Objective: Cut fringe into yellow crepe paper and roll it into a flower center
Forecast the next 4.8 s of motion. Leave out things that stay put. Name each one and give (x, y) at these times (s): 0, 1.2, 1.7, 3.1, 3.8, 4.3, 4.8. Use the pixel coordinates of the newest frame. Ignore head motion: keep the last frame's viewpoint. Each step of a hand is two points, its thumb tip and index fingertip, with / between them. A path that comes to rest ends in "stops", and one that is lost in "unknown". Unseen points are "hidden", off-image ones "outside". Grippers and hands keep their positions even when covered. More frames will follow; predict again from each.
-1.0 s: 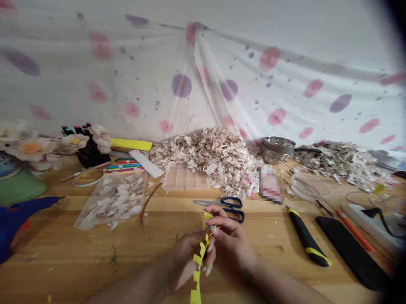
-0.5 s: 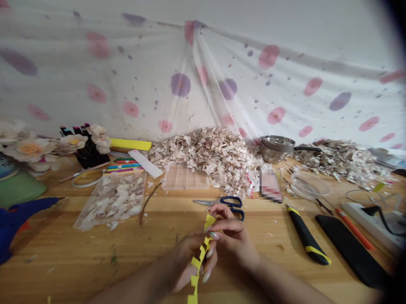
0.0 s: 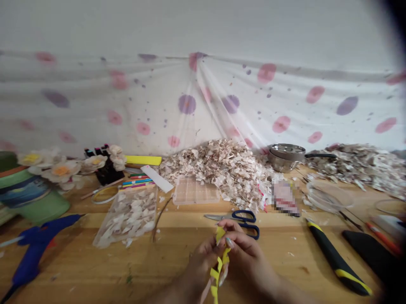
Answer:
yellow fringed crepe paper strip: (219, 263) (222, 259) (221, 256) (226, 261) (220, 262) (218, 275) (221, 281)
left hand: (228, 241)/(227, 250) (224, 237)/(220, 238) (220, 236)/(220, 237) (227, 237)/(226, 235) (227, 240)/(229, 252) (231, 253)/(231, 260) (236, 266)/(233, 273)
right hand: (228, 241)/(220, 246) (224, 244)/(221, 234) (223, 243)/(219, 235) (224, 238)/(220, 234) (230, 243)/(221, 243) (234, 252)/(225, 255) (237, 272)/(228, 266)

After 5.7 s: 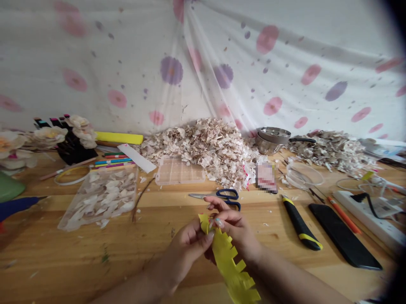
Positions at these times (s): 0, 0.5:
yellow fringed crepe paper strip: (225, 253) (216, 247)

